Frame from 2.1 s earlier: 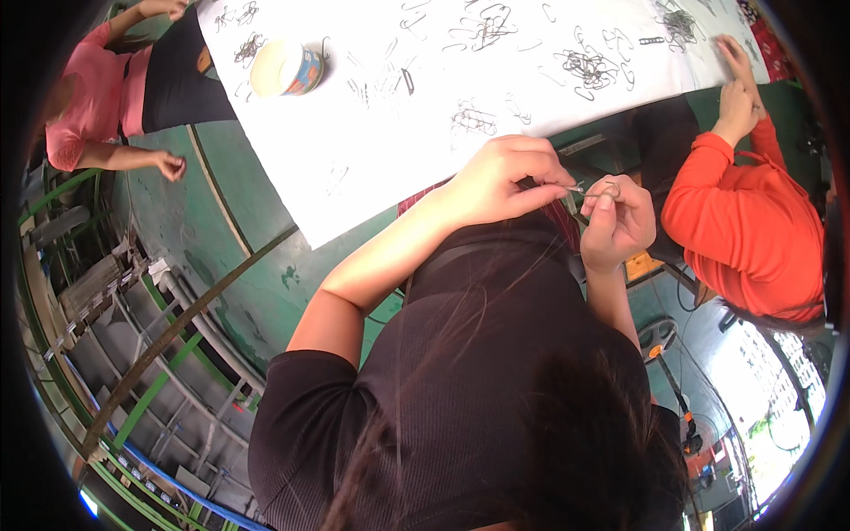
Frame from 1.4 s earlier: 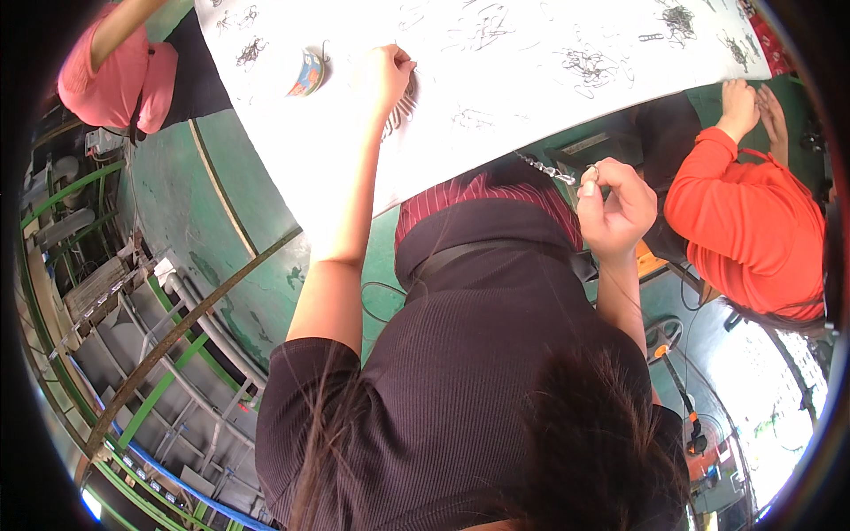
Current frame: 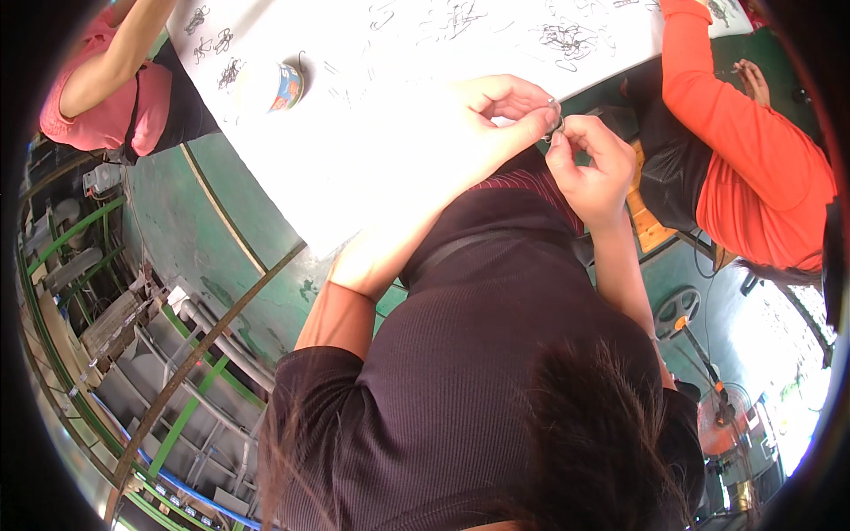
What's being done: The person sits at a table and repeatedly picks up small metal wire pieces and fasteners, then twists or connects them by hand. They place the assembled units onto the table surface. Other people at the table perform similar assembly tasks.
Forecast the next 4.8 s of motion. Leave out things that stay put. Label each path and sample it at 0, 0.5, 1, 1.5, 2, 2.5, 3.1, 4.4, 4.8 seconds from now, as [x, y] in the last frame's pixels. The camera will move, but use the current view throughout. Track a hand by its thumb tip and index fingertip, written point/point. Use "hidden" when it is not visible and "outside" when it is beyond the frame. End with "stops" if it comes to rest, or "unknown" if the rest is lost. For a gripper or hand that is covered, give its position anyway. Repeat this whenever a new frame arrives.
linked chain of metal clips and wire hooks: [549, 134] [534, 135] [532, 132] [534, 135] [535, 173] [521, 172] [501, 155] [502, 138] [531, 129]
flat metal clip: [554, 108] [536, 99] [537, 103] [534, 112] hidden hidden hidden hidden hidden
bent black wire hook: hidden hidden hidden hidden hidden hidden hidden [523, 116] [563, 137]
left hand: [544, 119]/[542, 103] [532, 103]/[531, 92] [529, 104]/[533, 98] [530, 111]/[533, 100] [541, 176]/[544, 165] [529, 172]/[531, 168] [515, 158]/[513, 149] [511, 141]/[512, 128] [454, 84]/[451, 63]
right hand: [555, 133]/[562, 136] [547, 135]/[553, 137] [543, 130]/[551, 133] [540, 140]/[549, 143] [550, 124]/[546, 110] [439, 35]/[433, 29] [441, 17]/[441, 17] [530, 133]/[538, 134] [560, 140]/[565, 135]

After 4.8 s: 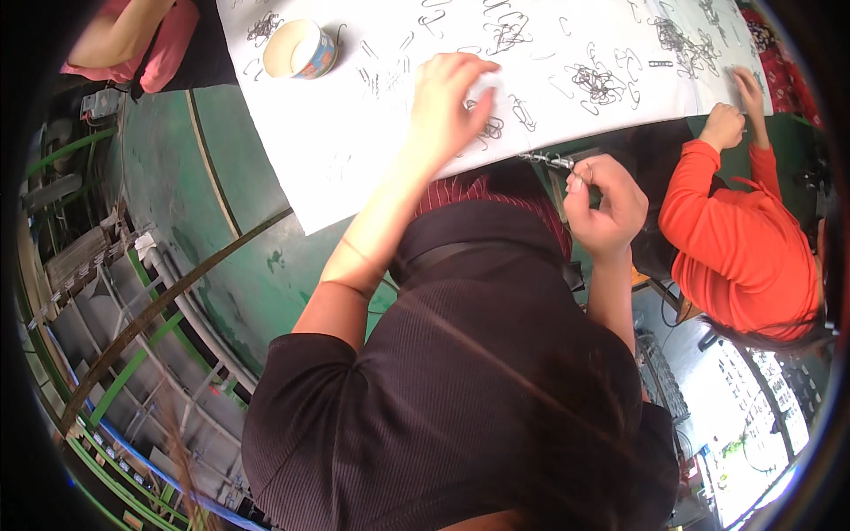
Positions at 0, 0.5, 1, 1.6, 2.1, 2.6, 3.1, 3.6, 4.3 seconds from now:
linked chain of metal clips and wire hooks: [552, 161] [557, 166] [568, 169] [554, 174] [543, 178] [532, 174] [522, 172] [531, 154] [569, 162]
left hand: [488, 98]/[492, 79] [442, 68]/[435, 65] [575, 143]/[575, 138] [569, 170]/[571, 163] [568, 184]/[570, 180] [563, 175]/[560, 171] [551, 171]/[548, 167] [528, 135]/[526, 133] [554, 165]/[556, 150]
right hand: [576, 177]/[582, 174] [585, 186]/[595, 184] [568, 174]/[575, 174] [570, 163]/[572, 154] [506, 21]/[504, 12] [513, 11]/[506, 6] [499, 12]/[501, 12] [563, 87]/[561, 90] [577, 163]/[589, 161]

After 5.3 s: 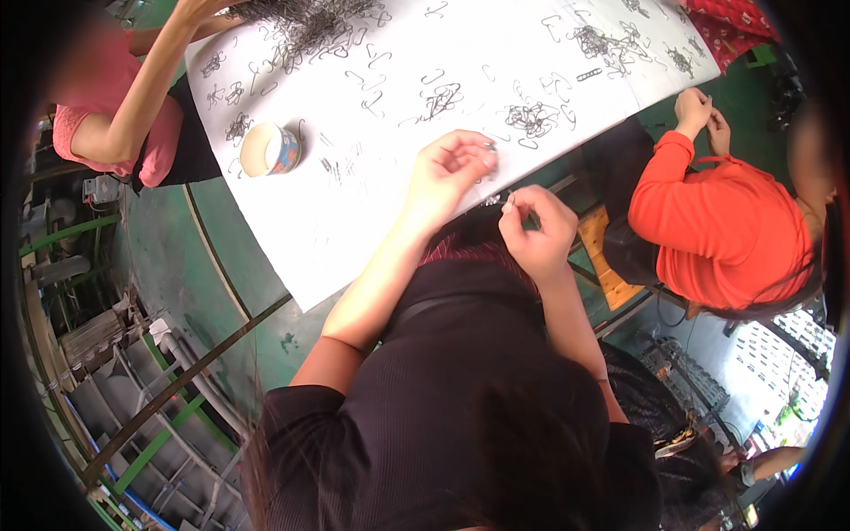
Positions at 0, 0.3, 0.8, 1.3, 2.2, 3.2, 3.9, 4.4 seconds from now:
linked chain of metal clips and wire hooks: [499, 199] [504, 197] [511, 192] [498, 202] [462, 217] [470, 196] [495, 198] [489, 198]
flat metal clip: [489, 145] [505, 172] [512, 173] hidden hidden hidden hidden hidden
bent black wire hook: hidden hidden hidden hidden hidden [478, 185] [526, 189] hidden
flat metal clip: hidden hidden hidden hidden hidden [384, 159] [384, 159] [382, 140]
left hand: [483, 158]/[485, 142] [505, 182]/[505, 166] [508, 180]/[511, 167] [508, 211]/[508, 203] [487, 213]/[488, 207] [468, 194]/[467, 182] [387, 163]/[386, 151] [382, 146]/[376, 144]
right hand: [513, 204]/[518, 206] [508, 200]/[517, 201] [510, 193]/[518, 194] [521, 119]/[515, 102] [448, 102]/[454, 106] [485, 187]/[481, 193] [526, 200]/[524, 192] [511, 201]/[508, 193]

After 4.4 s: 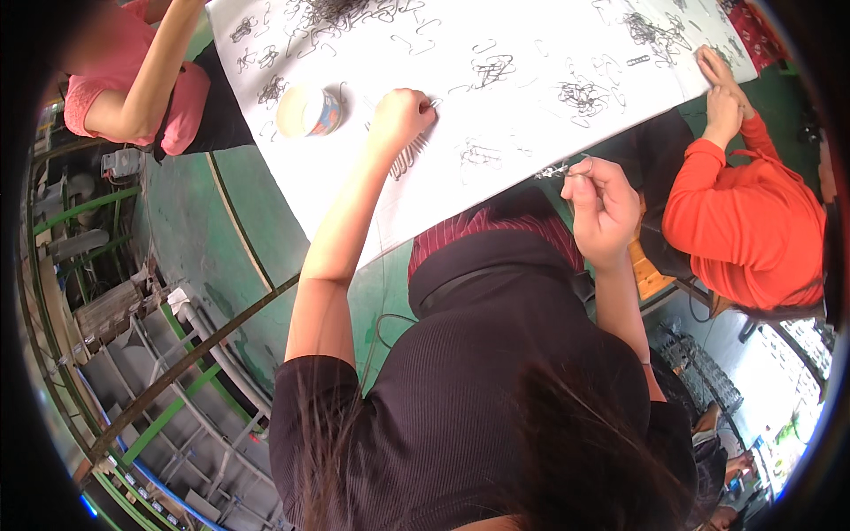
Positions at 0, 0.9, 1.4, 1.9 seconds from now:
linked chain of metal clips and wire hooks: [555, 171] [552, 178] [522, 181] [529, 220]
flat metal clip: [433, 106] [559, 161] hidden hidden
left hand: [429, 113]/[423, 111] [541, 170]/[541, 163] [535, 179]/[536, 170] [532, 215]/[537, 212]
right hand: [577, 176]/[574, 169] [552, 183]/[551, 176] [546, 178]/[543, 172] [491, 63]/[488, 57]

